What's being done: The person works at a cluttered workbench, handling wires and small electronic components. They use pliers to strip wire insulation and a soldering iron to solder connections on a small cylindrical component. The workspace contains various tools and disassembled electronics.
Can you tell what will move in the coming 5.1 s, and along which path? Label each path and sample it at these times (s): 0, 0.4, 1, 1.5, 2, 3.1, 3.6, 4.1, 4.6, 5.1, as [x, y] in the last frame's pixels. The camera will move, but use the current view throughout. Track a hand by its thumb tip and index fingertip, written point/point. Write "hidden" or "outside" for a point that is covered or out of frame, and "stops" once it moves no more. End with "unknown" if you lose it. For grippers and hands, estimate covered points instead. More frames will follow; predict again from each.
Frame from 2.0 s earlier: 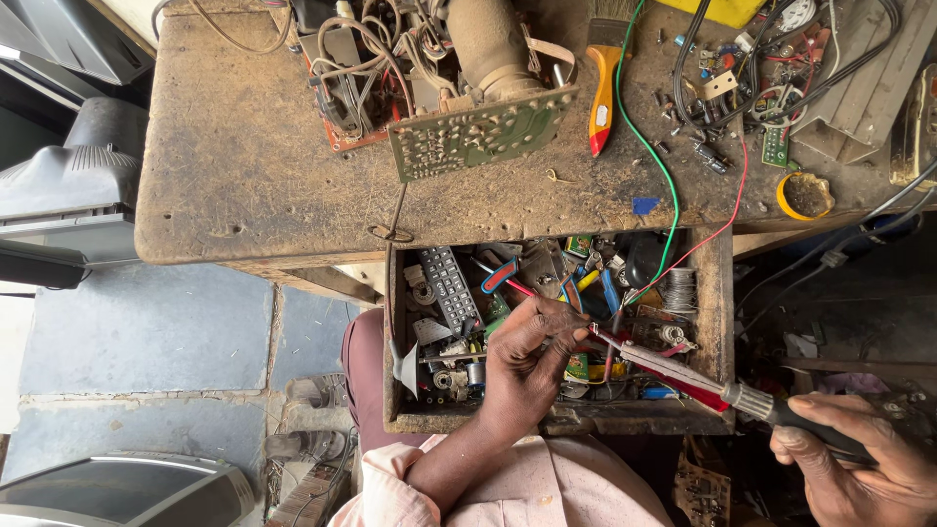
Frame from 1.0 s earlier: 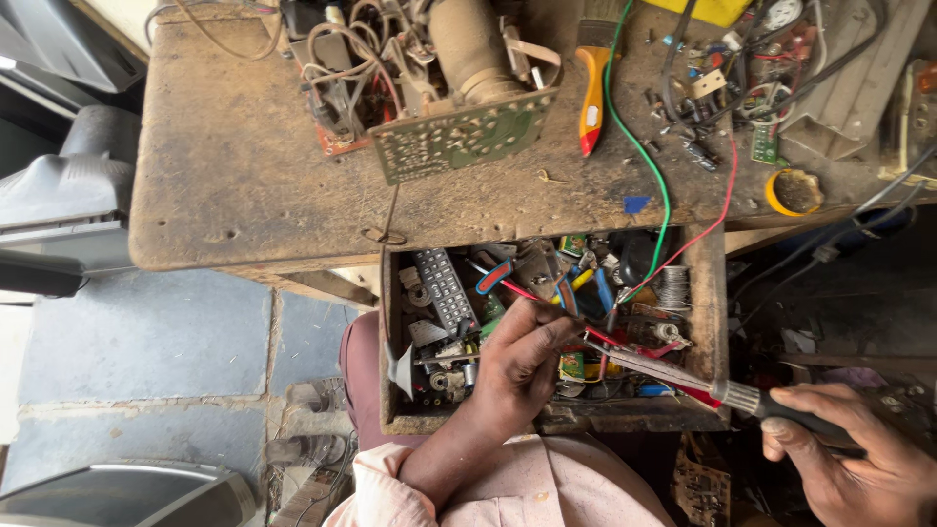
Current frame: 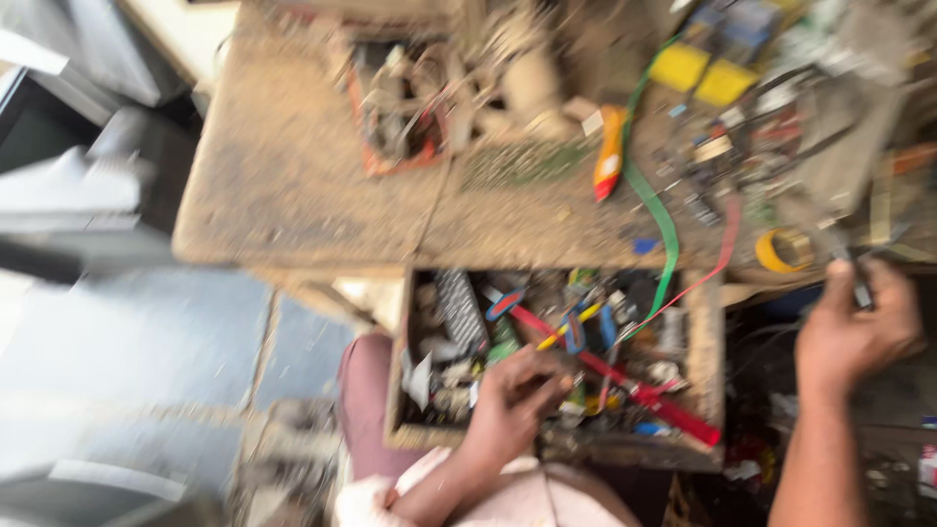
small metal clip: [572, 376] [573, 367] [578, 381] [565, 389] [576, 377] [578, 364] [573, 362] [538, 340] [534, 332] [551, 340]
grey rubber anode cap on red wire: [419, 381] [419, 381] [419, 381] [419, 381] [419, 381] [426, 382] [407, 375] [473, 368] [492, 355] [507, 360]
left hand: [569, 383]/[569, 377] [564, 372]/[564, 357] [560, 387]/[562, 363] [549, 392]/[550, 368] [557, 383]/[555, 360] [440, 412]/[416, 385] [408, 390]/[400, 368] [488, 361]/[471, 340] [493, 350]/[486, 334] [516, 353]/[502, 329]
right hand: [845, 279]/[864, 268] [661, 360]/[666, 335] [590, 394]/[579, 372] [572, 394]/[567, 384] [577, 393]/[571, 371] [592, 367]/[578, 350] [589, 366]/[572, 348] [555, 352]/[542, 332] [551, 350]/[544, 331] [566, 353]/[560, 331]

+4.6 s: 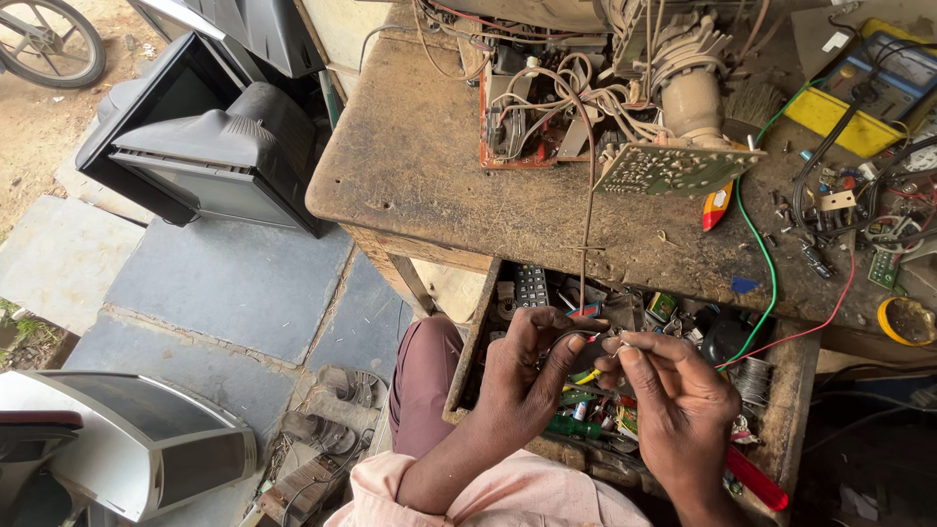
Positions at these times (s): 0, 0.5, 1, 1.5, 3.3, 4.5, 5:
small metal clip: [613, 337] [628, 349] [631, 351] [648, 356] hidden hidden hidden
grey rubber anode cap on red wire: [575, 344] [591, 351] [597, 353] [602, 356] hidden hidden hidden
left hand: [574, 342]/[568, 326] [597, 349]/[588, 323] [605, 360]/[596, 326] [610, 365]/[601, 338] [616, 399]/[650, 333] unknown
right hand: [628, 357]/[624, 337] [641, 363]/[639, 341] [641, 365]/[640, 343] [656, 370]/[654, 345] [545, 343]/[549, 328] [360, 399]/[359, 397] [348, 396]/[346, 402]

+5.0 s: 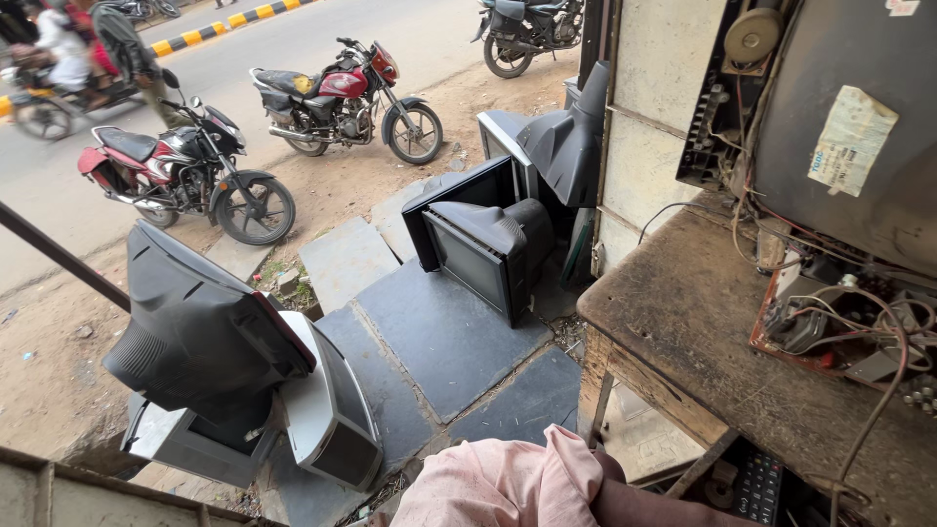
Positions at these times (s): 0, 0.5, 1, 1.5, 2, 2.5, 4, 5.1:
grey rubber anode cap on red wire: hidden hidden [780, 522] [728, 454] [773, 498] [783, 517] outside outside
right hand: [521, 439]/[514, 442] [662, 459]/[649, 467] outside outside outside outside outside outside

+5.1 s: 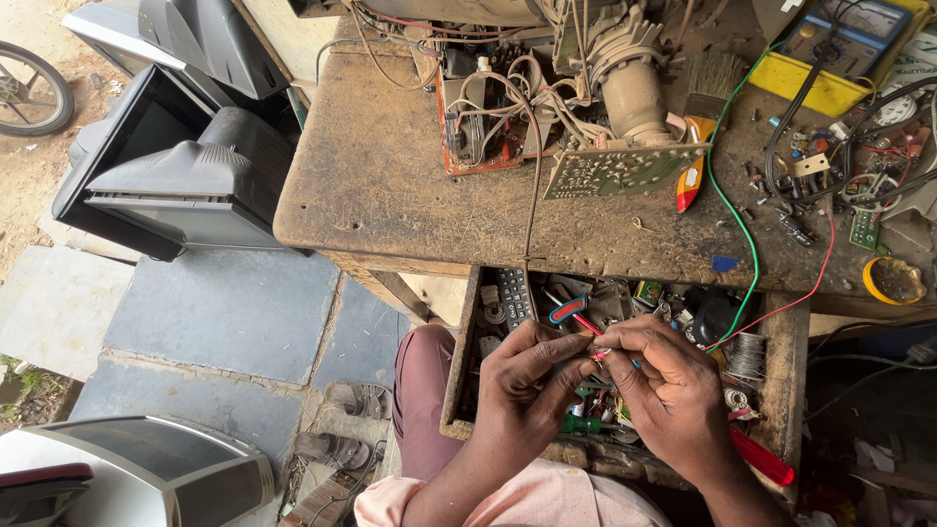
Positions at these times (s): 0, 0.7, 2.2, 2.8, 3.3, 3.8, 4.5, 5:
small metal clip: [602, 351] [596, 349] [602, 351] [606, 349] [610, 349] [615, 350] [623, 353] [622, 355]
grey rubber anode cap on red wire: [564, 366] [559, 366] [562, 366] [566, 366] [574, 364] stops
left hand: [592, 372]/[589, 340] [583, 363]/[587, 343] [587, 365]/[595, 352] [587, 365]/[599, 356] [597, 362]/[605, 355] [600, 359]/[612, 355] [608, 364]/[618, 356] [610, 363]/[605, 357]
right hand: [609, 356]/[599, 342] [601, 359]/[590, 344] [608, 371]/[603, 352] [610, 376]/[606, 351] [616, 377]/[612, 339] [616, 373]/[611, 349] [627, 373]/[626, 349] [631, 376]/[621, 349]

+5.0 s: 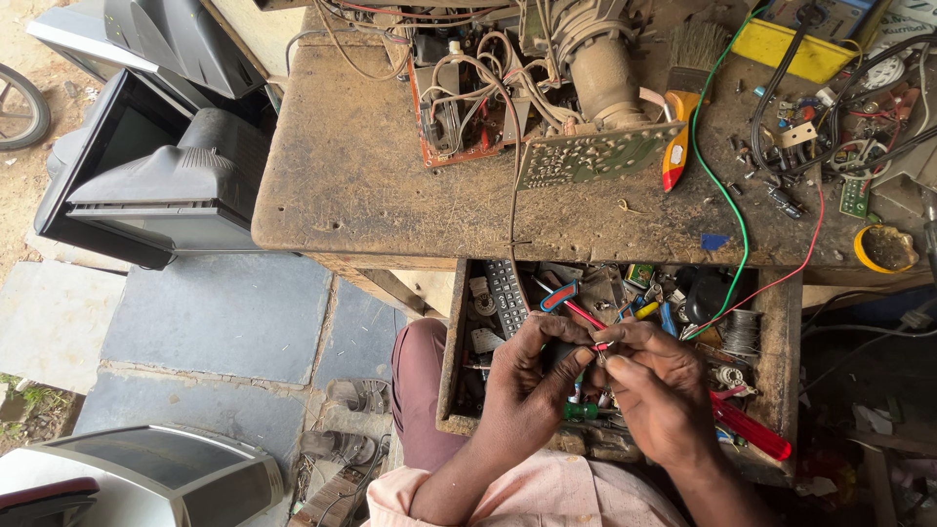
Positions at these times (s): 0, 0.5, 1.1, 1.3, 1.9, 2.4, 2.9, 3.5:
left hand: [590, 355]/[585, 349] [587, 357]/[582, 346] [595, 354]/[590, 331] [594, 350]/[603, 323] [590, 349]/[596, 335] [587, 353]/[592, 335] [589, 365]/[593, 346] [591, 368]/[598, 352]
right hand: [615, 365]/[604, 339] [610, 357]/[601, 346] [611, 348]/[600, 341] [612, 344]/[600, 336] [615, 350]/[612, 327] [611, 355]/[620, 340] [611, 356]/[612, 340] [612, 366]/[618, 352]

